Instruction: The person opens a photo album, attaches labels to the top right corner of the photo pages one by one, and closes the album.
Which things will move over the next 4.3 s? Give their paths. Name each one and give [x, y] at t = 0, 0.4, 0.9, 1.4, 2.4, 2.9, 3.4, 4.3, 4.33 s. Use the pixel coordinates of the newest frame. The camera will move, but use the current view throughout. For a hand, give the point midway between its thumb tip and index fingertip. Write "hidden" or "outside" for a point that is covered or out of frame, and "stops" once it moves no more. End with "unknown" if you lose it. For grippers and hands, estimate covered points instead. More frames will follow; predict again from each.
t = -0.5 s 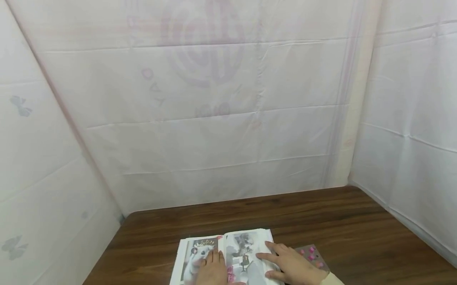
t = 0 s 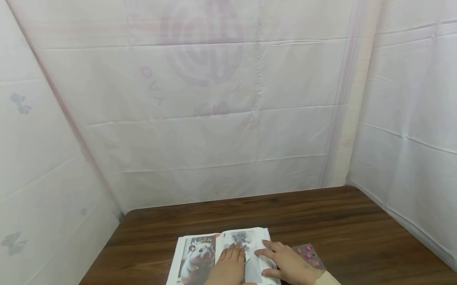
clear sheet of colorful stickers: [305, 259] [305, 259] [305, 259] [305, 259] [293, 260] [289, 252] stops
left hand: [244, 267] [254, 264] stops
right hand: [252, 264] [255, 262] [255, 258] [271, 246] [286, 263] [282, 250] [281, 245] stops

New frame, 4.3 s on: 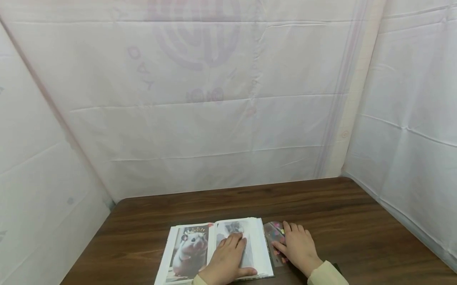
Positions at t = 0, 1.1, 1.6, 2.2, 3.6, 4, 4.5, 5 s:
left hand: [246, 256] [246, 256] [246, 256] [246, 256] [265, 236] stops

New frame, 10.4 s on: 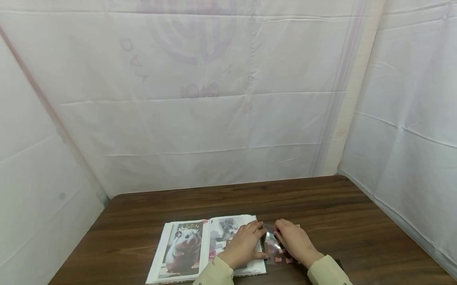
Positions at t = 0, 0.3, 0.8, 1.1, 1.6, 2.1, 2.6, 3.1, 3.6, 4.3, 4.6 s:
left hand: [263, 246] [263, 245] [263, 246] [263, 246] [264, 246] [264, 247] [263, 246] [264, 247] [246, 241] [234, 249] [234, 251]

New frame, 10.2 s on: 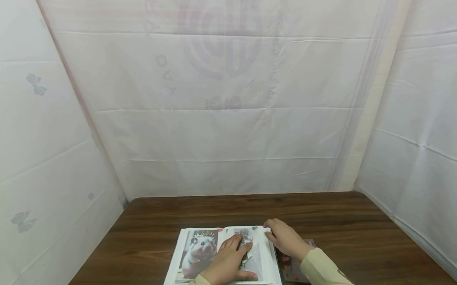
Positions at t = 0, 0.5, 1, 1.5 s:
right hand: [259, 233] [263, 245] stops

